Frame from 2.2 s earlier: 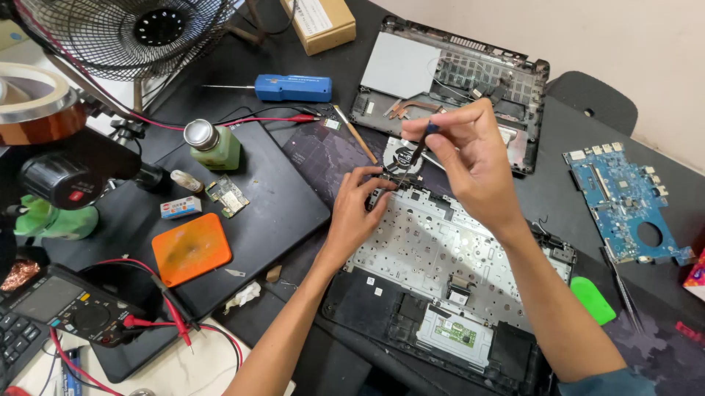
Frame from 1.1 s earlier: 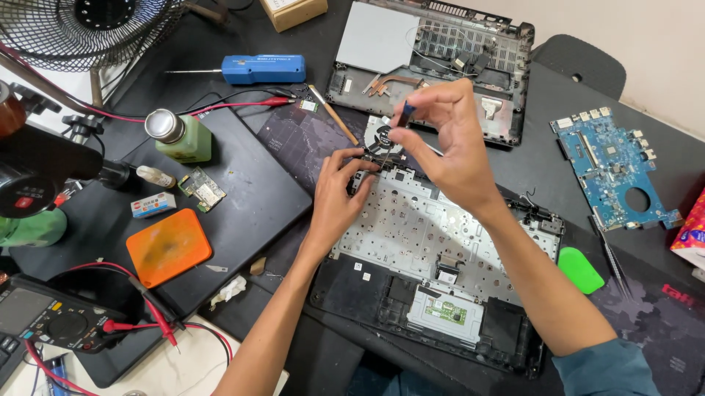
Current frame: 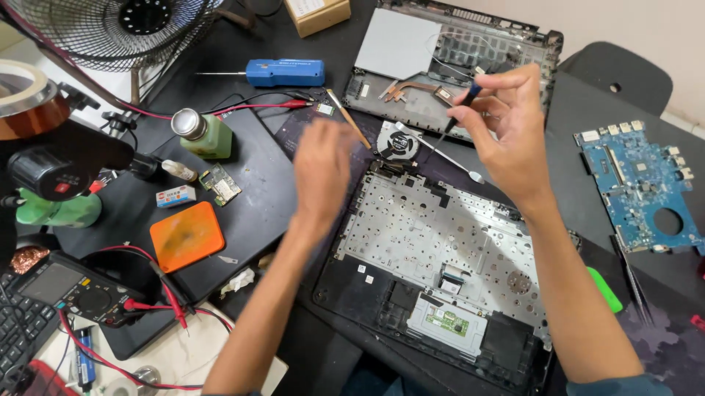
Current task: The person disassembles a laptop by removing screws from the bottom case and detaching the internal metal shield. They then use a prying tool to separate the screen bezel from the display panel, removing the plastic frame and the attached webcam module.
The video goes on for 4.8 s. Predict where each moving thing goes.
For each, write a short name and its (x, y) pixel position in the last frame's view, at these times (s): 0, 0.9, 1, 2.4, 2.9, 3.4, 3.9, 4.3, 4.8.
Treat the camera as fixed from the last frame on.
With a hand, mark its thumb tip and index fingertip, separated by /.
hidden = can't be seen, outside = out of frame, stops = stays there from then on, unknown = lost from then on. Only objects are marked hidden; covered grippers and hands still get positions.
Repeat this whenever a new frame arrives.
black precision screwdriver with blue cap: (455, 119) (451, 117) (444, 115) (415, 136) (637, 205) (679, 229) (673, 234) (687, 233) (681, 232)
left hand: (346, 142)/(347, 135) (353, 157)/(364, 146) (361, 169)/(369, 153) (370, 182)/(372, 163) (376, 186)/(376, 166) (459, 216)/(458, 186) (608, 252)/(614, 230) (656, 232)/(668, 217) (649, 245)/(676, 233)
right hand: (458, 110)/(486, 90) (458, 106)/(493, 76) (450, 108)/(487, 79) (426, 131)/(457, 113) (661, 205)/outside (692, 226)/outside (678, 233)/outside (694, 228)/outside (688, 234)/outside

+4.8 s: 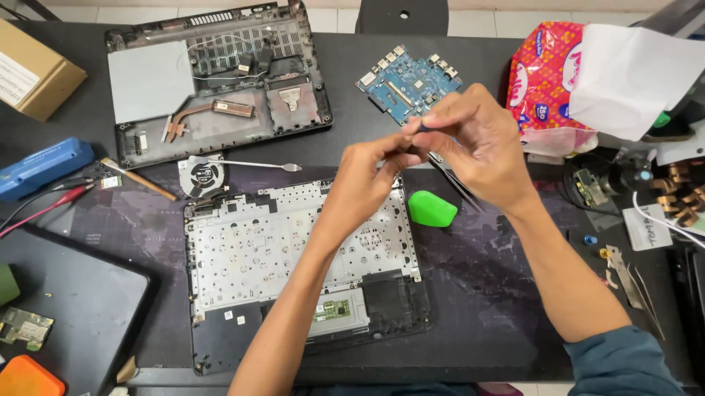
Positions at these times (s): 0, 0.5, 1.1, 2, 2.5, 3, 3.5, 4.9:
black precision screwdriver with blue cap: (415, 141) (413, 132) (415, 134) (414, 136) (412, 140) (416, 138) (401, 136) (292, 145)
left hand: (414, 159)/(424, 140) (417, 151)/(417, 109) (409, 152)/(421, 108) (414, 155)/(417, 136) (429, 166)/(411, 134) (420, 186)/(401, 152) (378, 182)/(372, 177) (131, 190)/(133, 168)
right hand: (421, 140)/(441, 120) (424, 124)/(437, 108) (431, 124)/(439, 108) (424, 125)/(447, 109) (423, 129)/(439, 107) (424, 129)/(439, 101) (411, 127)/(429, 96) (300, 128)/(320, 99)

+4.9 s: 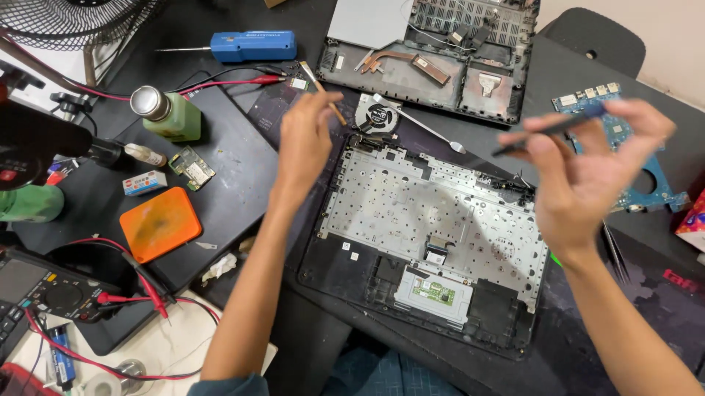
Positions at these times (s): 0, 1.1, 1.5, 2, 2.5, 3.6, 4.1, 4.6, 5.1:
black precision screwdriver with blue cap: (522, 143) (361, 94) (354, 94) (355, 83) hidden (361, 107) (409, 120) (511, 174) (511, 179)
left hand: (324, 113)/(337, 96) (342, 145)/(349, 133) (344, 146)/(349, 135) (353, 147)/(349, 140) (354, 147)/(353, 140) (356, 147)/(356, 139) (347, 143)/(348, 139) (338, 150)/(344, 143) (340, 144)/(342, 141)
right hand: (539, 131)/(599, 113) (365, 89)/(389, 56) (352, 92)/(375, 57) (346, 80)/(363, 80) unknown

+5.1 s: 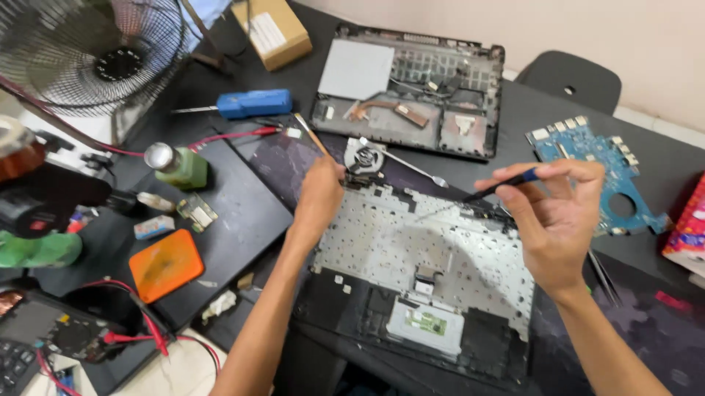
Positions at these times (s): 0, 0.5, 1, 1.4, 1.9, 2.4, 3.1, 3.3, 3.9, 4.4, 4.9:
black precision screwdriver with blue cap: (483, 194) (495, 187) (498, 186) (499, 191) (581, 196) (605, 212) (592, 211) (581, 214) (577, 213) stops
left hand: (336, 173)/(338, 170) (371, 211)/(367, 205) (382, 217)/(379, 212) (330, 180)/(332, 171) (307, 125)/(303, 123) (491, 198)/(497, 189) (565, 219)/(588, 208) (562, 220)/(566, 213) (583, 228)/(564, 207) (588, 232)/(574, 199) (559, 243)/(546, 203)
right hand: (510, 188)/(550, 175) (523, 180)/(567, 170) (530, 184)/(575, 175) (531, 184)/(580, 178) (612, 191)/(673, 183) (626, 208)/(681, 201) (583, 218)/(637, 213) (597, 216)/(632, 209) (583, 221)/(628, 201) (588, 218)/(637, 205) (586, 211)/(632, 194)

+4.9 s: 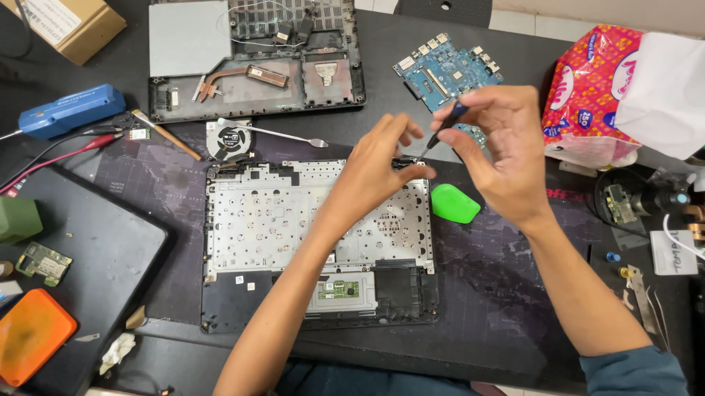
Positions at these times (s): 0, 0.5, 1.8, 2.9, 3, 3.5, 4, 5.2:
black precision screwdriver with blue cap: (436, 137) (454, 135) (321, 233) (357, 136) (374, 140) stops
left hand: (436, 174)/(416, 139) (338, 175)/(330, 177) (116, 118)/(119, 116) (222, 232)/(202, 205) (225, 246)/(203, 218) (244, 277)/(217, 247) (179, 278)/(178, 250) (238, 253)/(218, 227)
right hand: (445, 137)/(475, 109) (478, 135)/(527, 100) (272, 223)/(259, 209) (361, 138)/(352, 122) (387, 158)/(378, 134) (438, 275)/(438, 243) (471, 267)/(471, 249) (430, 212)/(438, 185)

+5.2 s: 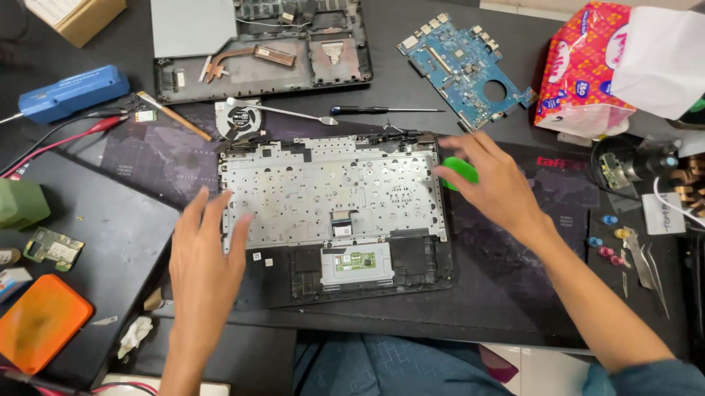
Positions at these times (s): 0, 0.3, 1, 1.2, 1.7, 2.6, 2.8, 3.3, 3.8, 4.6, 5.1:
laptop palmrest with metal keyboard plate: (334, 211) (334, 211) (334, 211) (334, 211) (334, 211) (334, 211) (334, 203) (278, 144) (316, 173) (356, 248) (351, 246)
left hand: (244, 219)/(223, 194) (235, 156)/(226, 130) (219, 153)/(225, 139) (216, 147)/(224, 135) (218, 141)/(224, 134) (226, 197)/(213, 173) (191, 202)/(204, 182) (335, 269)/(320, 225) (365, 297)/(353, 244) (357, 320)/(364, 305) (349, 322)/(352, 307)
right hand: (436, 175)/(443, 148) (422, 144)/(424, 126) (424, 116)/(426, 116) (423, 115)/(424, 115) (422, 119)/(422, 107) (373, 309)/(343, 275) (375, 299)/(351, 263) (347, 159)/(337, 127) (379, 198)/(368, 167) (456, 153)/(440, 149) (456, 133)/(439, 134)

